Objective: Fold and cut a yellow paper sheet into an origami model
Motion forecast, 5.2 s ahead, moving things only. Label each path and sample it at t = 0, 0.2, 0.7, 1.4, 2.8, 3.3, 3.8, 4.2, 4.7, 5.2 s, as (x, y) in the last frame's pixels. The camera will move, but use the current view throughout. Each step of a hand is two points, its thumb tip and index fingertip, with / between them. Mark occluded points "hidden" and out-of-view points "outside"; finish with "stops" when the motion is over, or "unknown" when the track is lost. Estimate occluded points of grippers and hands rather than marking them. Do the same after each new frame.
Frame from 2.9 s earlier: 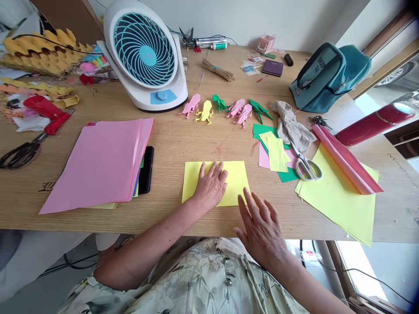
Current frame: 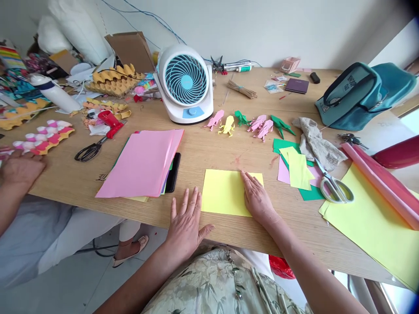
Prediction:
yellow paper sheet: (232, 193) (232, 193) (231, 193) (229, 191) (233, 190) (232, 193) (238, 157) (233, 159) (230, 164) (227, 163)
left hand: (215, 222)/(205, 193) (237, 206)/(231, 182) (226, 190)/(221, 172) (234, 201)/(237, 180) (229, 202)/(233, 186) (223, 191)/(225, 177) (221, 169)/(206, 148) (231, 158)/(229, 156) (227, 160)/(227, 159) (226, 161)/(226, 160)
right hand: (249, 191)/(241, 171) (247, 191)/(240, 171) (248, 191)/(241, 170) (246, 185)/(244, 170) (249, 177)/(249, 169) (247, 181)/(251, 173) (266, 157)/(264, 161) (260, 162)/(257, 168) (260, 164)/(255, 171) (327, 182)/(328, 182)

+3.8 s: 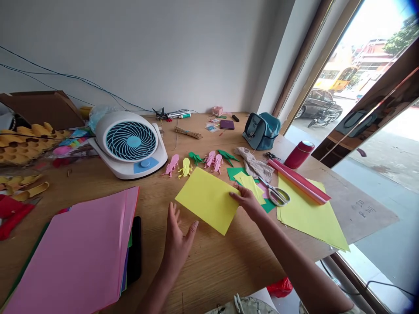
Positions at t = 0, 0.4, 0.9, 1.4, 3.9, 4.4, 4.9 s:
yellow paper sheet: (207, 200) (203, 203) (202, 210) (199, 209) (203, 205) (203, 206) (210, 213)
white-handled scissors: (274, 192) (274, 192) (274, 192) (272, 189) (236, 213) (235, 209) (239, 212)
left hand: (195, 219)/(173, 202) (201, 205)/(198, 200) (198, 208)/(197, 204) (197, 209)/(196, 206) (187, 206)/(189, 200) (196, 217)/(199, 207) (204, 215)/(200, 207)
right hand: (228, 192)/(228, 194) (226, 199)/(225, 203) (226, 200)/(225, 206) (273, 194)/(274, 192) (228, 217)/(222, 220) (223, 221)/(230, 218) (227, 221)/(233, 222)

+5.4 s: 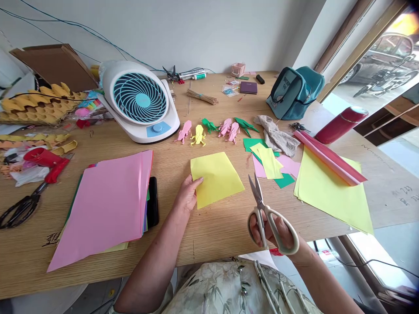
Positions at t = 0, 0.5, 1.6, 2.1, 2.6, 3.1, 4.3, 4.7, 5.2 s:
yellow paper sheet: (216, 179) (213, 177) (220, 183) (226, 189) (238, 205) (241, 207) (245, 209) (246, 212) (247, 215)
white-handled scissors: (265, 216) (267, 231) (266, 225) (275, 242) (295, 269) (298, 271) (297, 275) (293, 266) (293, 273)
left hand: (207, 178)/(203, 172) (206, 176)/(200, 172) (214, 182)/(207, 173) (248, 190)/(246, 172) (263, 215)/(258, 196) (270, 214)/(259, 193) (275, 219)/(262, 196) unknown
right hand: (277, 218)/(253, 226) (281, 230)/(255, 249) (277, 217)/(254, 233) (284, 235)/(262, 249) (302, 263)/(281, 279) (306, 263)/(288, 284) (305, 269)/(292, 289) (300, 258)/(284, 275) (302, 269)/(286, 284)

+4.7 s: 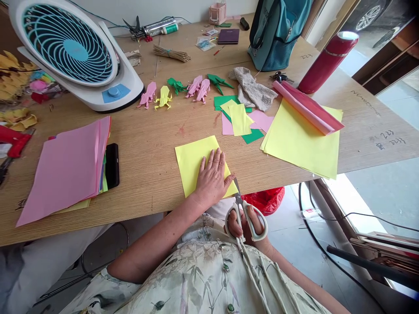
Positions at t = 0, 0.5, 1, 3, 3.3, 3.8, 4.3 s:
yellow paper sheet: (205, 170) (206, 173) (208, 176) (211, 186) (212, 188) stops
white-handled scissors: (242, 211) (243, 217) (242, 219) (243, 218) (243, 220) (245, 222) (246, 223)
right hand: (250, 205)/(233, 219) (251, 213)/(234, 227) (250, 214)/(235, 228) (249, 214)/(233, 226) (250, 217)/(232, 230) (250, 219)/(237, 230) (252, 218)/(238, 231)

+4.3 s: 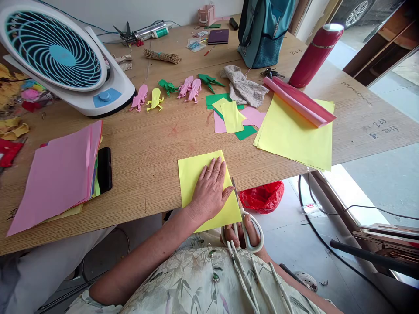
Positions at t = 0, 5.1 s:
yellow paper sheet: (208, 189) (213, 212)
white-handled scissors: (241, 220) (247, 210)
left hand: (232, 187)/(225, 164) (239, 204)/(235, 180)

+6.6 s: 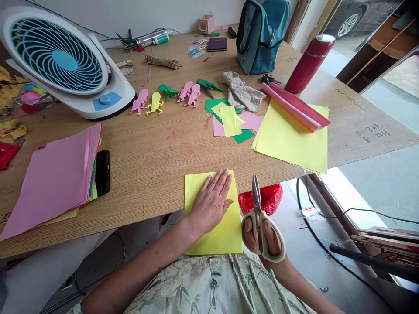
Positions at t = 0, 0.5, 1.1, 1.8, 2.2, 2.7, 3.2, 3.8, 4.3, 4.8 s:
yellow paper sheet: (212, 211) (193, 176) (182, 148) (181, 146) (174, 124) (167, 130) (173, 134) (176, 155) (171, 143) (171, 142)
yellow paper half sheet: hidden hidden hidden hidden hidden hidden hidden (179, 116) (207, 117) (250, 115)
white-handled scissors: (259, 220) (260, 164) (274, 121) (254, 114) stops
left hand: (232, 198)/(232, 176) (207, 161)/(205, 144) (183, 131)/(182, 120) (175, 145)/(159, 127) (161, 130)/(147, 119) (156, 128)/(161, 130) (160, 129)/(163, 135) (148, 123)/(155, 140) (154, 129)/(153, 140) (152, 129)/(149, 141)
right hand: (264, 219)/(247, 230) (260, 179)/(268, 185) (281, 130)/(287, 132) (195, 153)/(198, 134) (188, 128)/(197, 132) (181, 124)/(193, 132) (186, 123)/(196, 132) (197, 112)/(201, 122) (218, 104)/(220, 110) (263, 105)/(269, 100)

